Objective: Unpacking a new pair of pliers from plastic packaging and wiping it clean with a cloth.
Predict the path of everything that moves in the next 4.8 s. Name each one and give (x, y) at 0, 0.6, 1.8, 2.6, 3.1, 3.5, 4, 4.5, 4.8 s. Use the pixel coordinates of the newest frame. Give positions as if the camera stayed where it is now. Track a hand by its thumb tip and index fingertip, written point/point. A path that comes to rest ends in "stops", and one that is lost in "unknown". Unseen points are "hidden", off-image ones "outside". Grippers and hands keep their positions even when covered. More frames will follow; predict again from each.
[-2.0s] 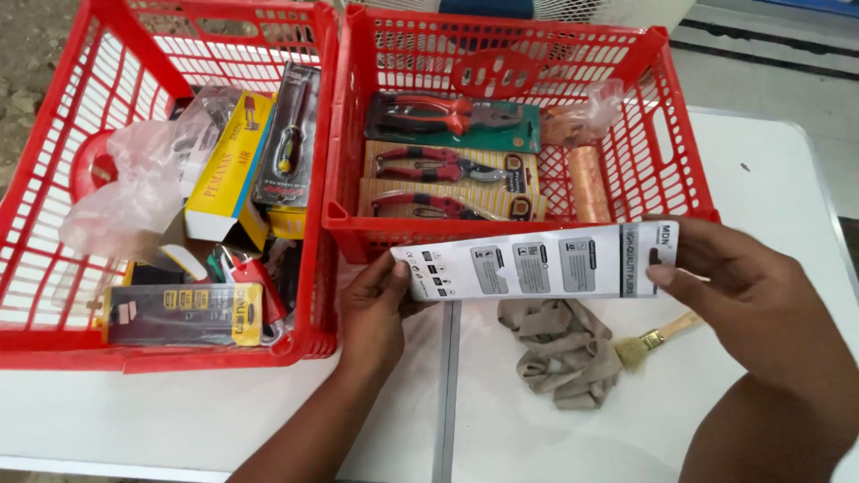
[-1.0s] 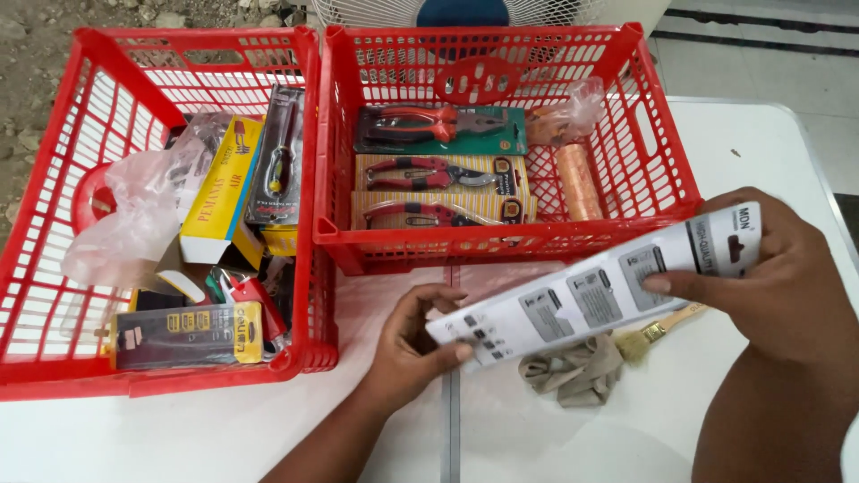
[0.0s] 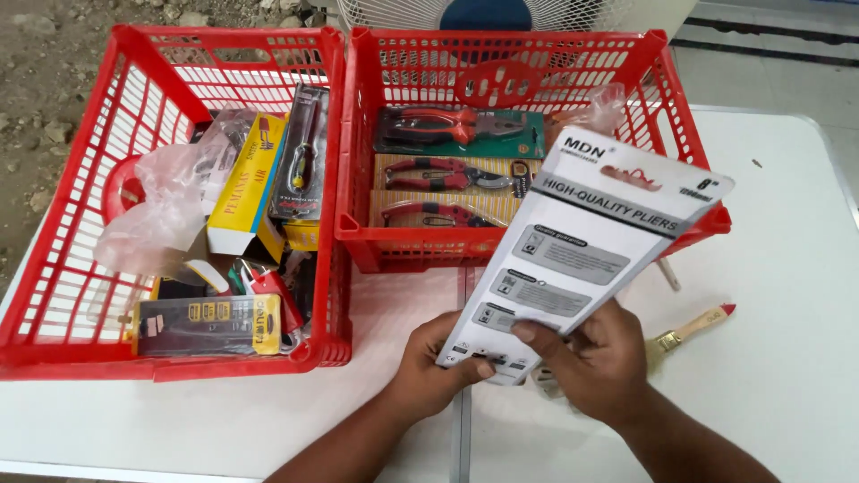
green blister pack of orange-handled pliers: (570, 255) (567, 253) (496, 270) (521, 297) (519, 294) (491, 279) (485, 326) (469, 284) (474, 300)
left hand: (493, 366)/(498, 322) (515, 376)/(521, 337) (496, 363)/(514, 303) (511, 386)/(530, 336) (511, 379)/(524, 338) (501, 360)/(510, 306) (530, 412)/(547, 371) (471, 322)/(464, 275) (468, 327)/(467, 280)
right hand: (523, 332)/(537, 290) (551, 299)/(564, 257) (571, 263)/(556, 223) (556, 266)/(548, 237) (561, 267)/(563, 232) (521, 313)/(523, 251) (523, 337)/(519, 235) (523, 318)/(543, 263) (556, 386)/(535, 314)

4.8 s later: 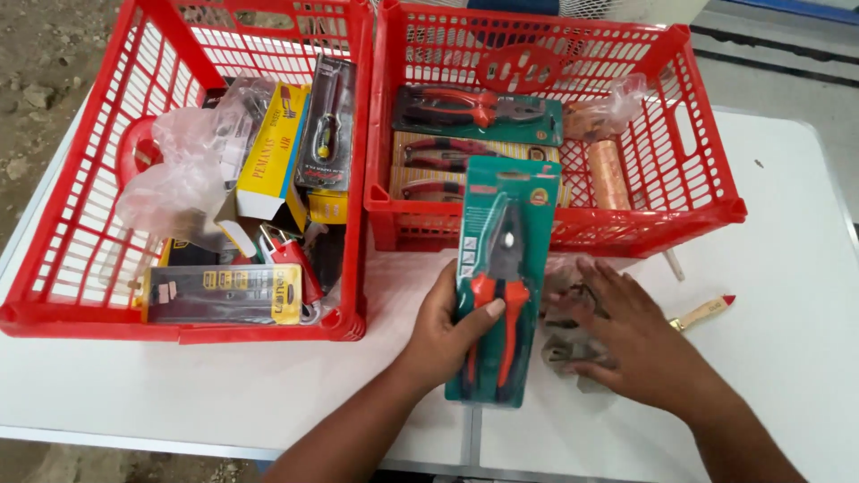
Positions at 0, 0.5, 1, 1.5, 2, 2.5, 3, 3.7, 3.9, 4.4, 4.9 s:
green blister pack of orange-handled pliers: (502, 279) (525, 319) (520, 359) (511, 364) (500, 362) (503, 361) (501, 348) (491, 341) (498, 344) (497, 344) (489, 332)
grey cloth: (574, 335) (607, 360) (539, 336) (566, 303) (560, 358) (554, 352) (530, 370) (517, 355) (533, 376) (518, 380) (501, 382)
left hand: (498, 305)/(493, 260) (528, 340)/(519, 313) (512, 377)/(514, 348) (520, 377)/(510, 334) (470, 326)/(491, 341) (479, 327)/(495, 343) (479, 318)/(497, 332) (470, 310)/(487, 322) (480, 315)/(497, 326) (478, 316)/(491, 332) (468, 302)/(486, 314)
right hand: (568, 369)/(553, 298) (595, 386)/(615, 353) (515, 369)/(515, 347) (537, 340)/(540, 314) (554, 418)/(549, 396) (534, 403)/(543, 385) (496, 428)/(489, 421) (495, 376)/(504, 360) (487, 439)/(483, 426) (488, 439)/(487, 433) (487, 401)/(492, 399)

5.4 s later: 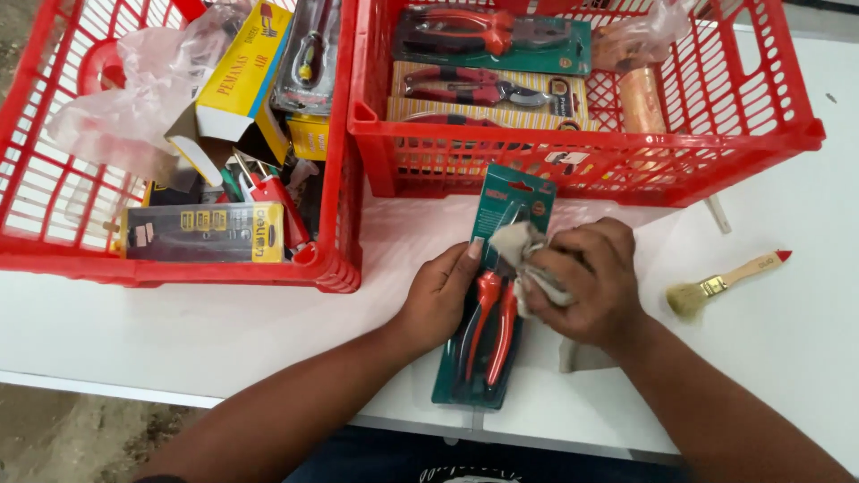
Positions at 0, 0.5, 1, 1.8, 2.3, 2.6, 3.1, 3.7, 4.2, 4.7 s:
green blister pack of orange-handled pliers: (497, 287) (496, 284) (502, 300) (504, 311) stops
grey cloth: (534, 268) (540, 245) (536, 248) (544, 238) (527, 239) (527, 274) (555, 240) (571, 268) (554, 276) (595, 279)
left hand: (482, 246)/(508, 264) (480, 250)/(506, 259) (492, 263)/(515, 275) (497, 273)/(504, 295) (495, 272)/(498, 299) (490, 273)/(502, 287) (495, 272)/(503, 294) (499, 278)/(504, 301) (495, 270)/(501, 294) (497, 274)/(500, 302)
right hand: (521, 289)/(533, 258) (535, 254)/(536, 230) (532, 268)/(516, 231) (549, 251)/(534, 227) (531, 280)/(515, 260) (535, 316)/(508, 272) (552, 261)/(556, 226) (561, 267)/(595, 237) (577, 299)/(566, 270) (608, 243)/(598, 219)

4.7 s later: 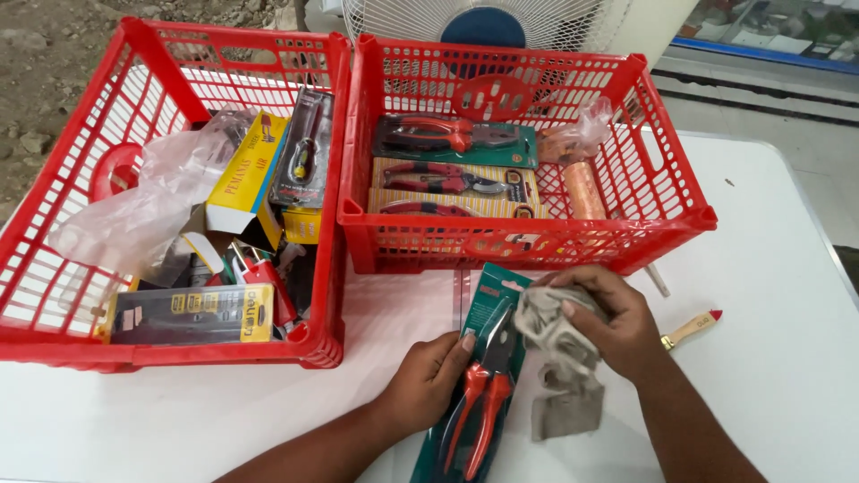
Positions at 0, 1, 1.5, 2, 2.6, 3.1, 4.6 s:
green blister pack of orange-handled pliers: (483, 377) (473, 370) (472, 364) (476, 365) (476, 365) (455, 349) (508, 338)
grey cloth: (557, 342) (548, 312) (597, 295) (604, 288) (539, 376) stops
left hand: (471, 341)/(476, 368) (459, 334)/(474, 354) (454, 327)/(471, 347) (456, 330)/(467, 357) (453, 332)/(472, 349) (423, 318)/(448, 333) (461, 364)/(484, 383)
right hand: (564, 310)/(554, 289) (527, 324)/(551, 278) (600, 293)/(625, 264) (613, 272)/(635, 246) (524, 319)/(517, 330) (491, 365)/(497, 372) (535, 364)/(509, 365)

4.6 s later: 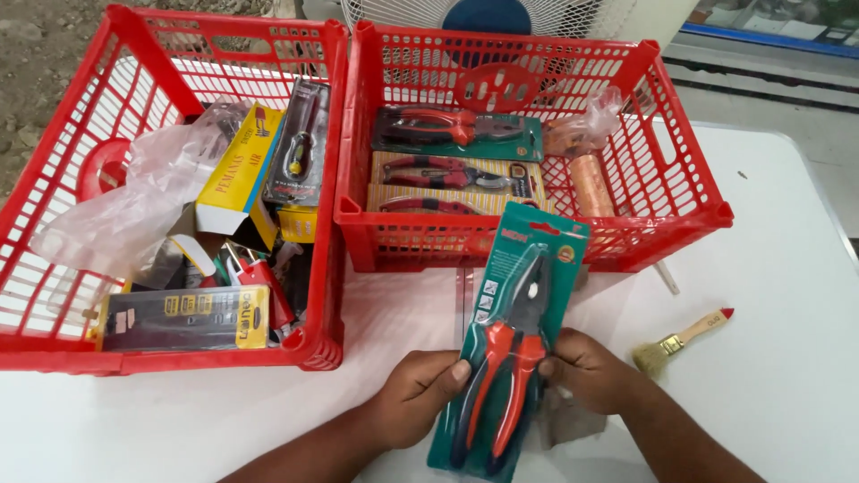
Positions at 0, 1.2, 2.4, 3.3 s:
green blister pack of orange-handled pliers: (513, 339) (495, 376) (500, 389) (484, 79)
grey cloth: (572, 402) (572, 402) (572, 402) (534, 366)
left hand: (464, 368)/(488, 387) (489, 420)/(509, 404) (478, 436)/(502, 412) (495, 364)/(468, 394)
right hand: (542, 367)/(514, 366) (509, 421)/(496, 403) (550, 351)/(535, 336) (529, 52)/(535, 52)

